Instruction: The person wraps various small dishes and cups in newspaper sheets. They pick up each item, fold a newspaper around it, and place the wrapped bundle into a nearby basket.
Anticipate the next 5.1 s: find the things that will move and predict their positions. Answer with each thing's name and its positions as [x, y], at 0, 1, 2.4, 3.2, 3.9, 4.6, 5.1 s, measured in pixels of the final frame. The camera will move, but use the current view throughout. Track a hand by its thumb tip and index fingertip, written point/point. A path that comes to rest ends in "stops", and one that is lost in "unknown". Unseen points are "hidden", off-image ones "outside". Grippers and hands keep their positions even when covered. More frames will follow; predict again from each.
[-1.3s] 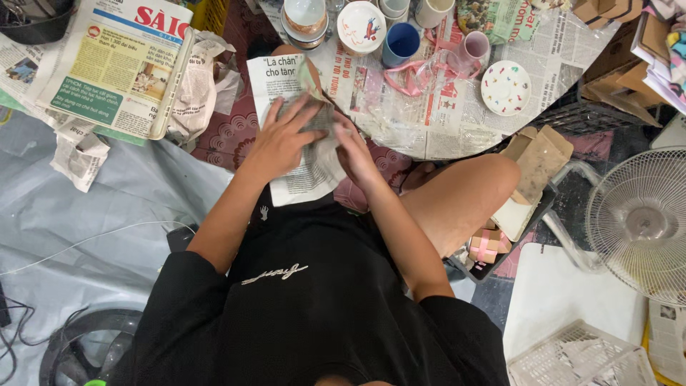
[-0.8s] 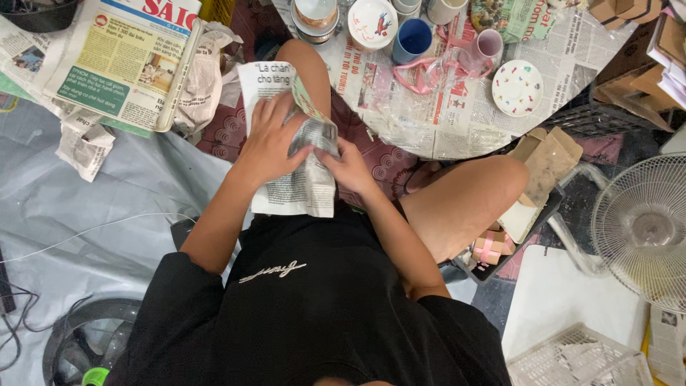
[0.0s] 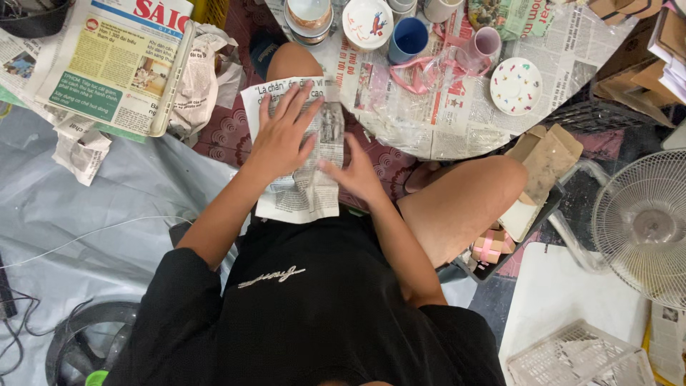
newspaper sheet: [297, 152] [310, 150] [321, 127] [319, 131] [309, 152] [310, 149] [307, 144]
white cup with blue emblem: [441, 7] hidden outside outside [304, 68] [311, 79] [307, 75]
left hand: [314, 141]/[318, 102] [330, 130]/[332, 102] [345, 129]/[349, 101] [344, 129]/[347, 104] [332, 154]/[336, 134] [308, 138]/[305, 129] [306, 106]/[293, 69]
right hand: [322, 162]/[330, 139] [350, 159]/[341, 170] [440, 25]/outside [453, 9]/outside [313, 102]/[322, 60] [319, 107]/[326, 65] [317, 110]/[320, 67]

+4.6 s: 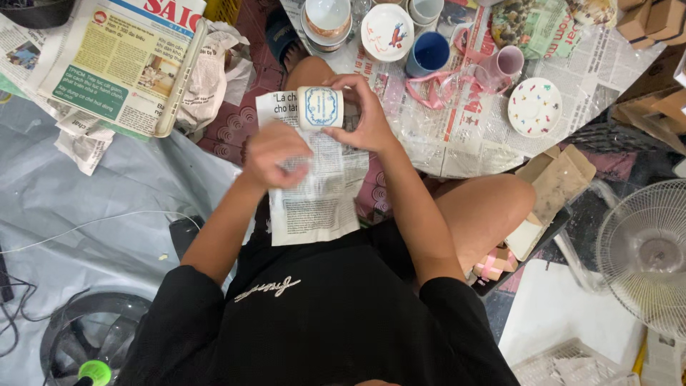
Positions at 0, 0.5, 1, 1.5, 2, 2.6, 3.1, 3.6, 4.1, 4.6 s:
newspaper sheet: [313, 174] [311, 167] [304, 165] [303, 160] [303, 149] [308, 137] [306, 135] [309, 133] [309, 143] [311, 152]
left hand: [312, 162]/[309, 152] [312, 127]/[300, 85] [311, 133]/[306, 88] [311, 131]/[313, 81] [310, 125]/[314, 86] [310, 120]/[306, 111] [299, 132]/[320, 84] [300, 137]/[319, 86] [296, 154]/[309, 102] [298, 158]/[310, 122]
right hand: [326, 128]/[336, 85] [324, 132]/[330, 88] [327, 139]/[329, 80] [328, 128]/[335, 83] [326, 127]/[337, 89] [332, 119]/[337, 109] [324, 136]/[322, 91] [323, 142]/[318, 93] [323, 152]/[310, 119] [315, 172]/[310, 142]

